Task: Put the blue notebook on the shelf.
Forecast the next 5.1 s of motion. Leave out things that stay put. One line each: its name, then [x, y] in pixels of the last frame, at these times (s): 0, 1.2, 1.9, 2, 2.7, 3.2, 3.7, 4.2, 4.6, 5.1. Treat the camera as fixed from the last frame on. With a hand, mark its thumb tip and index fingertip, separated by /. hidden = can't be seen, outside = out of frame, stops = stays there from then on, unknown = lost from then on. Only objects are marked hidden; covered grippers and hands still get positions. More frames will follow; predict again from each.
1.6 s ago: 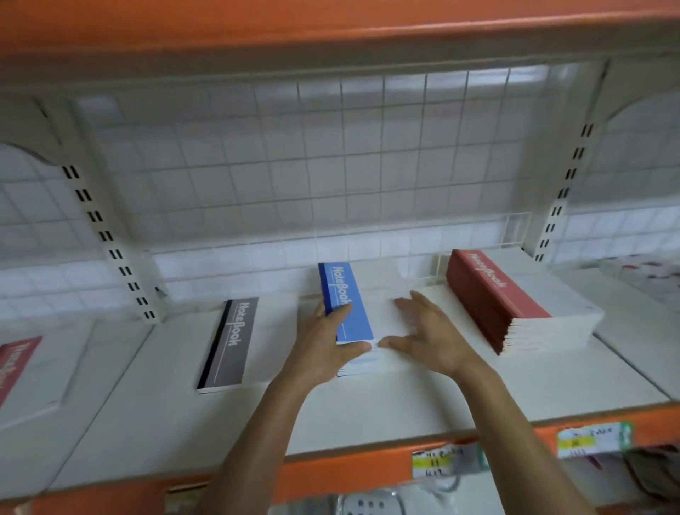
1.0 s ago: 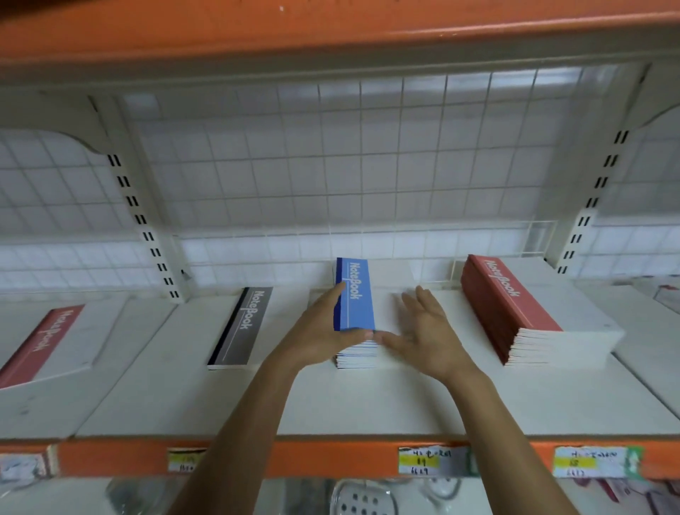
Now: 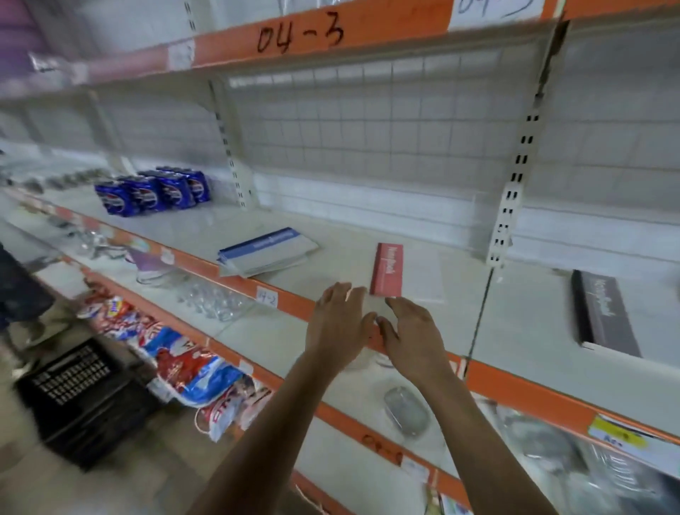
bunch of blue and white notebooks: [268, 248] [322, 248] [341, 262] [340, 271] [347, 259] [344, 241] [370, 254] [493, 322] outside outside
left hand: [372, 307]/[360, 283] [288, 250]/[288, 254] [309, 245]/[307, 258] [285, 258]/[278, 238] [323, 242]/[322, 234] [311, 247]/[310, 244] [325, 265]/[336, 260] [446, 378]/[453, 317] [677, 511]/[633, 392] outside
right hand: [380, 316]/[386, 296] [323, 254]/[315, 247] [335, 265]/[335, 257] [340, 268]/[342, 261] [339, 254]/[337, 240] [331, 260]/[337, 243] [340, 284]/[370, 271] [459, 389]/[529, 355] outside outside

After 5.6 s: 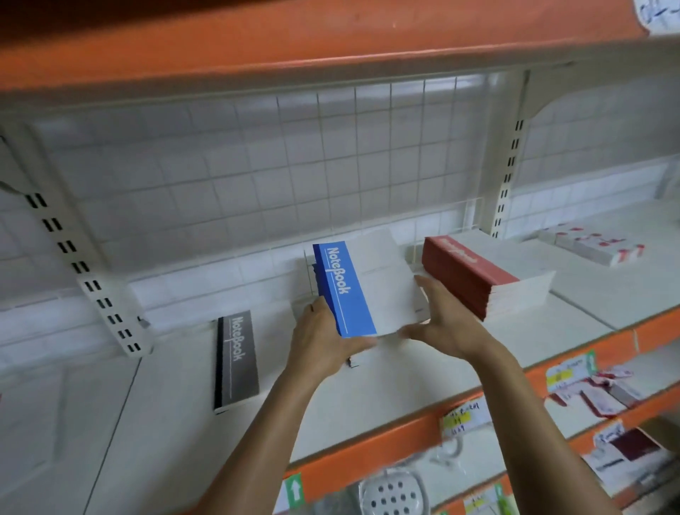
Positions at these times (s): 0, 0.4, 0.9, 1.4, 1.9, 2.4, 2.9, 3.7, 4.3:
left hand: [382, 340]/[350, 309] [377, 324]/[358, 299] [389, 333]/[339, 276] [386, 328]/[335, 282] [332, 338]/[313, 300] outside/[16, 510] outside outside outside
right hand: [395, 328]/[403, 276] [397, 317]/[399, 289] [388, 323]/[383, 275] [391, 321]/[383, 284] [351, 318]/[337, 294] outside outside outside outside

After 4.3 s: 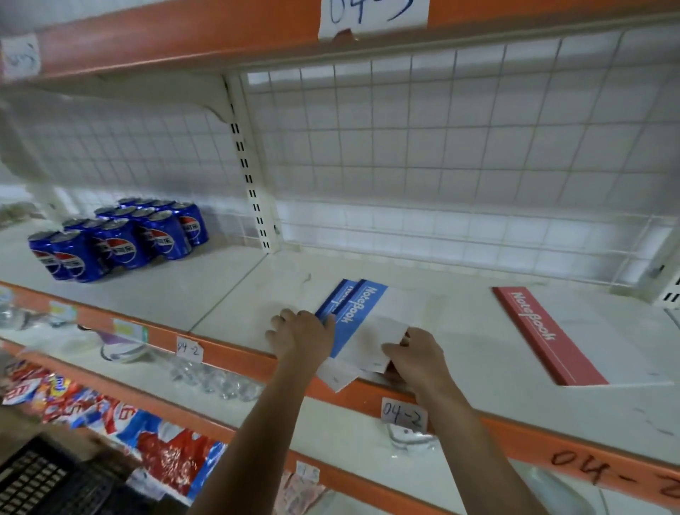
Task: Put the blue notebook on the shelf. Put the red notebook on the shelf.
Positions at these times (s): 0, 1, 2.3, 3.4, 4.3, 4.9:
bunch of blue and white notebooks: [363, 326] [424, 286] outside outside outside outside
left hand: [328, 313]/[298, 320] [379, 315]/[380, 314] outside outside outside outside
right hand: [391, 347]/[384, 341] [446, 331]/[448, 326] unknown

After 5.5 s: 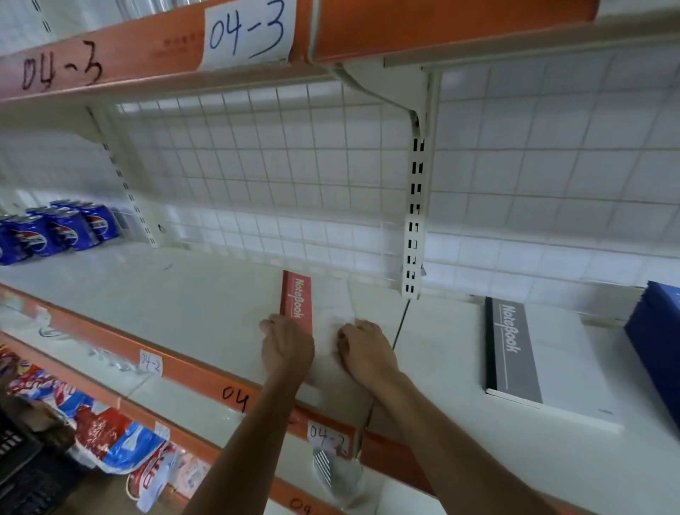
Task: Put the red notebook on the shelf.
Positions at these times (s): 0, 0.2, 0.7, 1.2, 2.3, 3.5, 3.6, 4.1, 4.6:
bunch of blue and white notebooks: [667, 303] [667, 303] [667, 303] [667, 303] [667, 303] outside outside outside outside
red and white notebook: [317, 308] [321, 302] [525, 280] outside outside outside stops
left hand: [304, 330]/[280, 325] [301, 322]/[292, 325] [475, 315]/[475, 300] outside outside outside outside outside outside
right hand: [341, 337]/[343, 340] [354, 329]/[358, 337] [617, 333]/[614, 299] outside outside outside outside outside outside

